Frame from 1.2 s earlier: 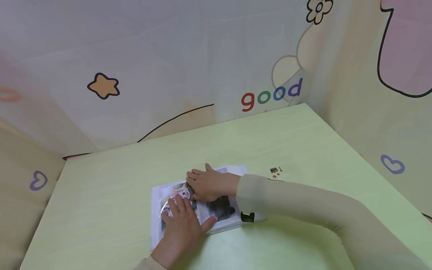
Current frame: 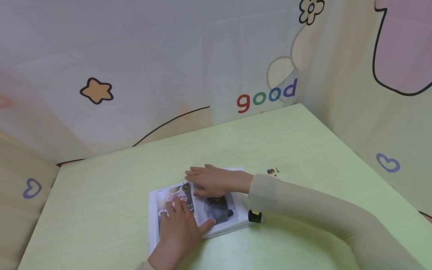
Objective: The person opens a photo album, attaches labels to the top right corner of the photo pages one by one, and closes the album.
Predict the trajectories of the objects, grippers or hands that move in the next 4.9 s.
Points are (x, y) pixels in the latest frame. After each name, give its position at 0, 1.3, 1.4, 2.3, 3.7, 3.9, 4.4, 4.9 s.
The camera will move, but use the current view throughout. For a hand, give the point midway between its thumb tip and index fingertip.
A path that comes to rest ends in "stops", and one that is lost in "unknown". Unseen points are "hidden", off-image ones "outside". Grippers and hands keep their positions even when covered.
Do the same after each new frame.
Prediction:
left hand: (202, 205) (229, 185) (231, 184) (260, 186) (270, 193) (270, 192) (270, 194) (269, 191)
right hand: (194, 182) (254, 165) (257, 166) (280, 187) (281, 195) (282, 196) (284, 192) (288, 194)

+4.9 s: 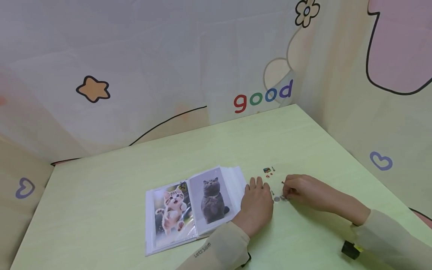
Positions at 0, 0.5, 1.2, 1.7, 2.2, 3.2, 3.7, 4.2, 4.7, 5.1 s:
red cartoon sticker label: (283, 197) (289, 200) (293, 203) (292, 200) (293, 198) (261, 185) (247, 182) (235, 178) (224, 173) (219, 174)
left hand: (265, 189) (265, 188) (266, 190) (269, 189) (261, 182) (208, 186) (207, 195) (216, 198) stops
right hand: (283, 192) (290, 199) (294, 201) (291, 195) (292, 192) (262, 181) (247, 177) (233, 173) (223, 170) (218, 170)

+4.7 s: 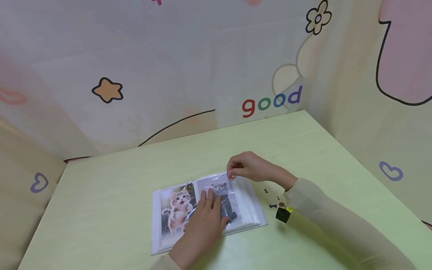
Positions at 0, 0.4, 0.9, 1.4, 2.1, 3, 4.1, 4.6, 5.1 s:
red cartoon sticker label: (232, 176) (226, 177) stops
right hand: (230, 173) (225, 173) (223, 174) (224, 176) (224, 175) (228, 170) (225, 180) (225, 186) (224, 181)

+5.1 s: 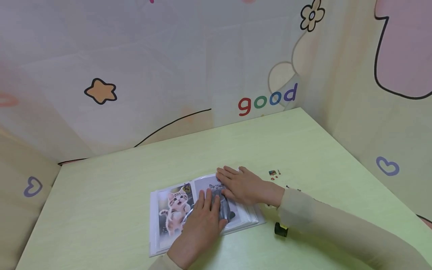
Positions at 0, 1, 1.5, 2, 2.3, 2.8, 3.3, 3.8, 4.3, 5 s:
right hand: (221, 180) (223, 187) (223, 180) (223, 175) (224, 172) (223, 190) (222, 183) (223, 180) (224, 188) (223, 183)

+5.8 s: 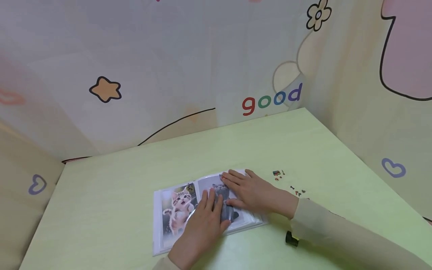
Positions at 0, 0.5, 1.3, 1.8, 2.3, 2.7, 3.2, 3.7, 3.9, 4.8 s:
left hand: (227, 203) (227, 202) (179, 187) (167, 188) (170, 193) (172, 194) (172, 195) (171, 195) (171, 195) (168, 189)
right hand: (226, 187) (226, 183) (229, 180) (233, 176) unknown

